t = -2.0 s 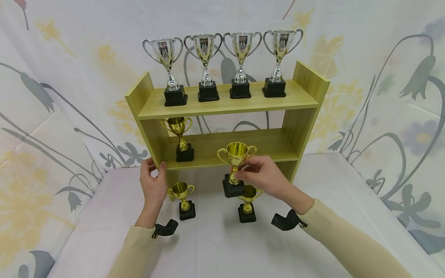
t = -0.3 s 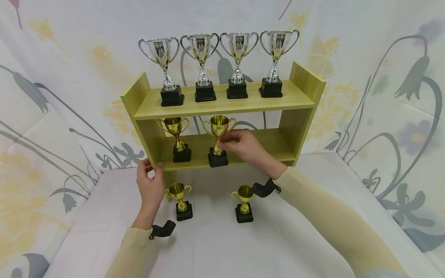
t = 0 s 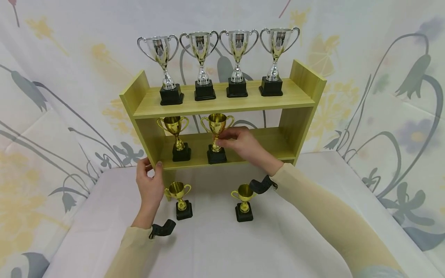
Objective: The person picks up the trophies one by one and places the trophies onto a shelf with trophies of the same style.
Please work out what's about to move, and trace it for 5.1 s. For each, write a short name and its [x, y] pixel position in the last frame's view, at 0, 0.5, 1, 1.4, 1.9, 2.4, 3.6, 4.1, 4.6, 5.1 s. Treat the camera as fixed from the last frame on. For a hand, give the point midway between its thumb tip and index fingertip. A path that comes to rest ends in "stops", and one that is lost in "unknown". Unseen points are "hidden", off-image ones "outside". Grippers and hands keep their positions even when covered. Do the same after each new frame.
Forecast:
small gold trophy with black base: [217, 137] [211, 136] [210, 135] [207, 135] stops
right hand: [218, 141] [212, 138] [211, 137] [209, 137] [207, 138] [208, 139] [207, 137] [212, 137] [218, 138] [227, 143]

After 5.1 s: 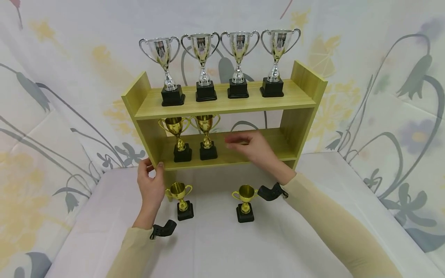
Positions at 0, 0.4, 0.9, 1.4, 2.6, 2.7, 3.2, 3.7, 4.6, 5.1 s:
right hand: [228, 143] [236, 153] [242, 171] [246, 186] [244, 202] stops

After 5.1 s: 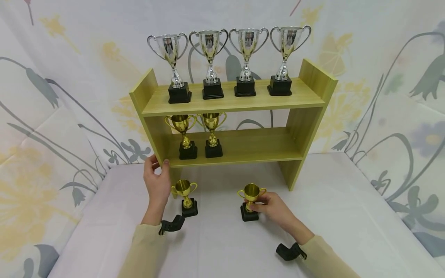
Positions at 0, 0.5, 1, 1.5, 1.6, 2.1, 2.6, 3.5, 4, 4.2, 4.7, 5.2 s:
small gold trophy with black base: [250, 202] [251, 202] [251, 202] [250, 201] [250, 202] [251, 201] [252, 199] [253, 194] [253, 192] [254, 191] [255, 190] [255, 187]
right hand: [249, 204] [250, 204] [250, 204] [250, 204] [250, 204] [251, 203] [252, 201] [252, 196] [253, 194] stops

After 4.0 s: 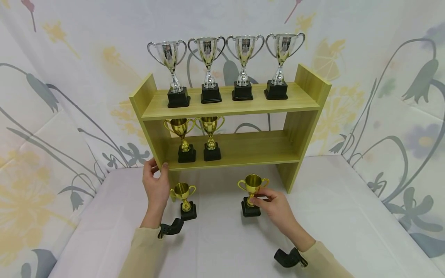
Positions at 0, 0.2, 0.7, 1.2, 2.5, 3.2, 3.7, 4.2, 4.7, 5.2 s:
small gold trophy with black base: [252, 195] [252, 194] [253, 192] [253, 190] [255, 185] [259, 176] [263, 172] [265, 166] [264, 162] [261, 158]
right hand: [251, 196] [252, 196] [252, 195] [252, 193] [255, 188] [259, 180] [263, 174] [264, 169] [263, 165] [261, 161]

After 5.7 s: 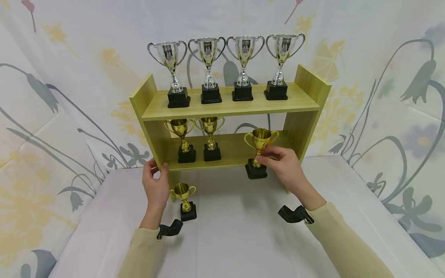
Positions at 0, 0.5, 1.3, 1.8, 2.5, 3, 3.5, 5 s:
small gold trophy with black base: [259, 153] [256, 147] [249, 141] [246, 140] [243, 138] stops
right hand: [258, 156] [256, 151] [249, 145] [246, 143] [243, 139] stops

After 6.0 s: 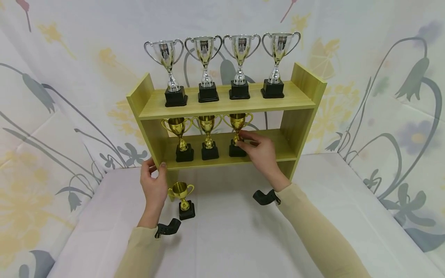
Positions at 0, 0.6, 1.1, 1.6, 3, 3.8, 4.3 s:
right hand: [240, 138] [244, 142] [242, 152] [227, 172] [201, 201] [193, 202] [186, 202]

